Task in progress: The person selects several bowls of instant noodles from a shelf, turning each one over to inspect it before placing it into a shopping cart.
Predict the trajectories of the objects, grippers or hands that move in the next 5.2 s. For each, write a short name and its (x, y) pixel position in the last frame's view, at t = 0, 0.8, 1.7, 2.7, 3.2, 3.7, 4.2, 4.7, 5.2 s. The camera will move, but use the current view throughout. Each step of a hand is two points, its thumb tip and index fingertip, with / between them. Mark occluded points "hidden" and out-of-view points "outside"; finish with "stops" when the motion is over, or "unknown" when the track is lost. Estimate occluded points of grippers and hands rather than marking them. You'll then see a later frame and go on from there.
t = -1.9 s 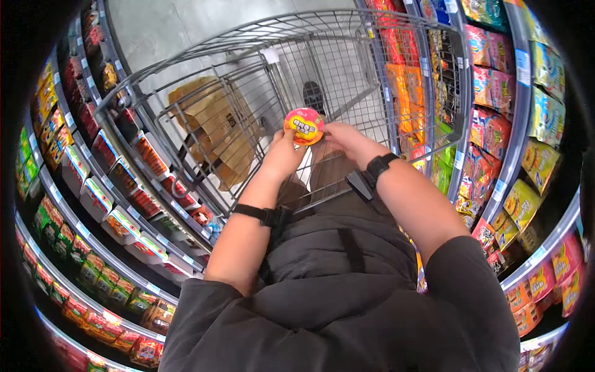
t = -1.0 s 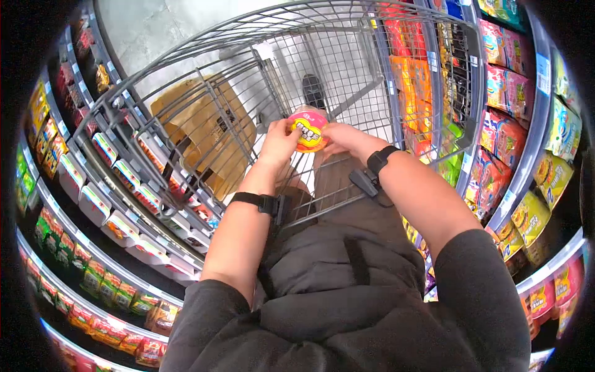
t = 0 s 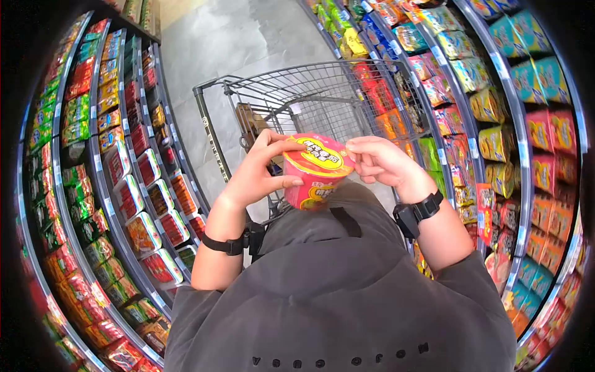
pink instant noodle bowl: (316, 169) (416, 233) (502, 260) (565, 210) (565, 186) (561, 181) stops
gray wire shopping cart: (307, 121) (307, 121) (307, 121) (307, 121) (307, 121) (307, 121) (307, 121) (307, 121) (338, 118)
left hand: (302, 187)/(302, 147) (412, 205)/(411, 178) (519, 247)/(519, 227) (545, 226)/(565, 191) (552, 195)/(568, 161) (551, 188)/(564, 156) (555, 190)/(572, 163) (473, 170)/(488, 159) (349, 181)/(338, 162)
right hand: (351, 143)/(352, 156) (473, 250)/(461, 236) (508, 274)/(504, 253) (549, 254)/(563, 235) (556, 228)/(567, 212) (557, 218)/(565, 203) (540, 252)/(546, 234) (513, 278)/(517, 264) (493, 285)/(495, 276)

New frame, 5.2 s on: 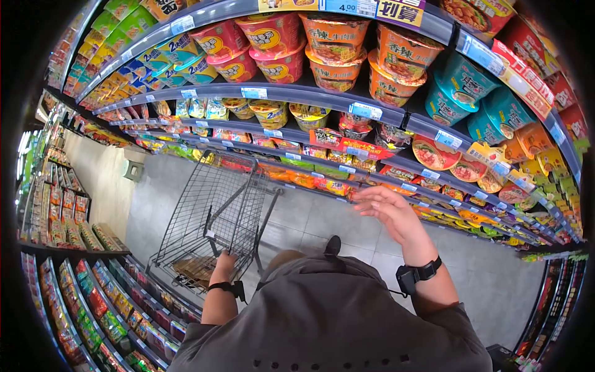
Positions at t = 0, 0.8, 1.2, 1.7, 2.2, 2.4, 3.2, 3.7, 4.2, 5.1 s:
gray wire shopping cart: (212, 223) (223, 235) (237, 241) (255, 247) (266, 249) (270, 251) (277, 243) (276, 239) (275, 241) (278, 230)
left hand: (236, 254)/(226, 249) (247, 267)/(244, 257) (261, 280)/(264, 269) (283, 287)/(284, 277) (297, 286)/(297, 278) (302, 287)/(303, 278) (318, 281)/(319, 273) (313, 282)/(315, 271) (321, 286)/(316, 274) (379, 348)/(383, 336)
right hand: (375, 203)/(363, 193) (369, 337)/(360, 328) (371, 362)/(364, 353) outside/(418, 368) (454, 371)/(452, 367) (453, 367)/(450, 362) (458, 363)/(455, 359) outside/(467, 369) outside/(472, 369) (477, 361)/(475, 356)

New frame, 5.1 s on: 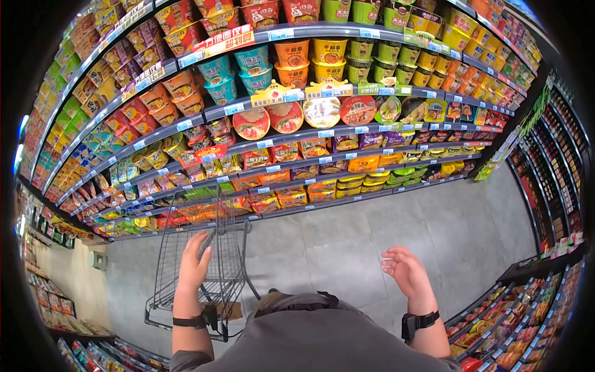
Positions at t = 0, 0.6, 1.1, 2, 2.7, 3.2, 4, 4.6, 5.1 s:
teal instant noodle bowl: (215, 70) (215, 70) (215, 70) (214, 75) (216, 79) (220, 133) (166, 258) (187, 289) (199, 280)
left hand: (209, 250)/(206, 235) (200, 221)/(199, 208) (195, 133)/(194, 123) (207, 79)/(202, 70) (208, 98)/(195, 88) (214, 152)/(203, 137) (169, 283)/(156, 274) (182, 306)/(183, 304) (194, 292)/(199, 294)
right hand: (400, 254)/(391, 250) (379, 225)/(370, 223) (306, 135)/(300, 136) (222, 76)/(219, 70) (246, 80)/(236, 74) (255, 124)/(238, 120) (180, 240)/(173, 240) (184, 273)/(184, 273) (189, 265)/(193, 269)

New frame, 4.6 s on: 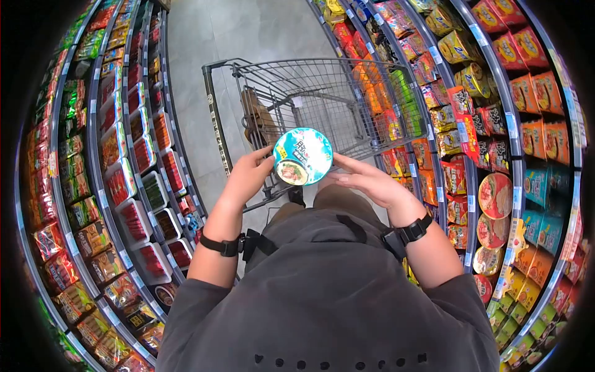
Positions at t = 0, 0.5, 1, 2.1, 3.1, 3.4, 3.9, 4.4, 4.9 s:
teal instant noodle bowl: (302, 157) (310, 144) (318, 151) (318, 150) (317, 151) (317, 151) (317, 151) (317, 151) hidden
left hand: (271, 159)/(272, 148) (292, 145)/(287, 146) (311, 154)/(303, 161) (315, 151)/(309, 155) (251, 148)/(251, 137) (274, 146)/(275, 134) (332, 146)/(335, 131) (425, 203)/(429, 189) (460, 236)/(465, 223)
right hand: (341, 178)/(332, 155) (336, 139)/(326, 135) (332, 140)/(327, 141) (329, 142)/(325, 142) (381, 152)/(372, 149) (400, 183)/(392, 177) (429, 223)/(424, 215) (446, 279)/(445, 271) (462, 306)/(462, 297)

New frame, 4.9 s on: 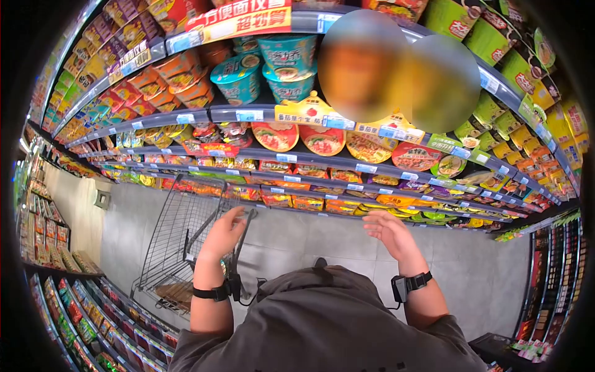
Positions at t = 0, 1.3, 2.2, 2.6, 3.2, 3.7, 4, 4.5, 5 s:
teal instant noodle bowl: (287, 56) (285, 66) (285, 63) (296, 109) (301, 203) (203, 248) (164, 276) (144, 302) (148, 297)
left hand: (244, 223)/(242, 208) (244, 75)/(246, 59) (252, 89)/(251, 59) (258, 152)/(253, 115) (272, 239)/(269, 195) (189, 283)/(177, 253) (160, 304)/(147, 283) (146, 325)/(135, 309) (150, 319)/(142, 306)
right hand: (383, 219)/(372, 213) (315, 81)/(308, 59) (323, 86)/(309, 67) (360, 154)/(335, 124) (362, 233)/(340, 199) (244, 265)/(232, 238) (186, 289)/(181, 268) (151, 306)/(153, 291) (149, 294)/(153, 285)

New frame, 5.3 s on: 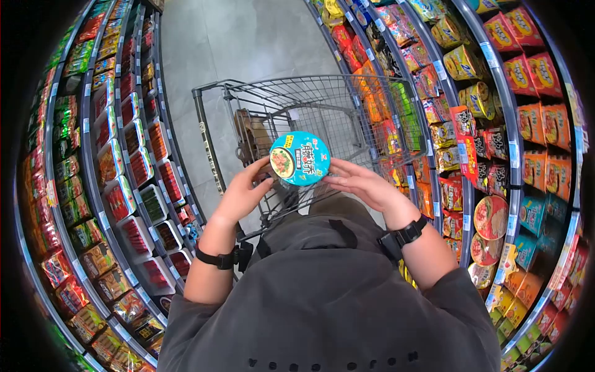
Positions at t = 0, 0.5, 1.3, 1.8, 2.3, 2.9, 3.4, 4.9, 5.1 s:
teal instant noodle bowl: (299, 159) (316, 164) (315, 167) (316, 163) (316, 163) (316, 163) (316, 163) hidden hidden
left hand: (271, 182)/(268, 157) (304, 168)/(294, 166) (308, 172)/(295, 171) (307, 171)/(300, 168) (282, 161)/(281, 149) (257, 195)/(259, 181) (296, 196)/(300, 180) (475, 292)/(483, 287) (502, 293)/(510, 291)
right hand: (340, 178)/(328, 161) (331, 161)/(328, 159) (328, 160)/(327, 161) (331, 156)/(328, 154) (342, 156)/(338, 155) (387, 208)/(380, 202) (403, 247)/(397, 237) (457, 335)/(459, 328) (475, 330)/(478, 321)

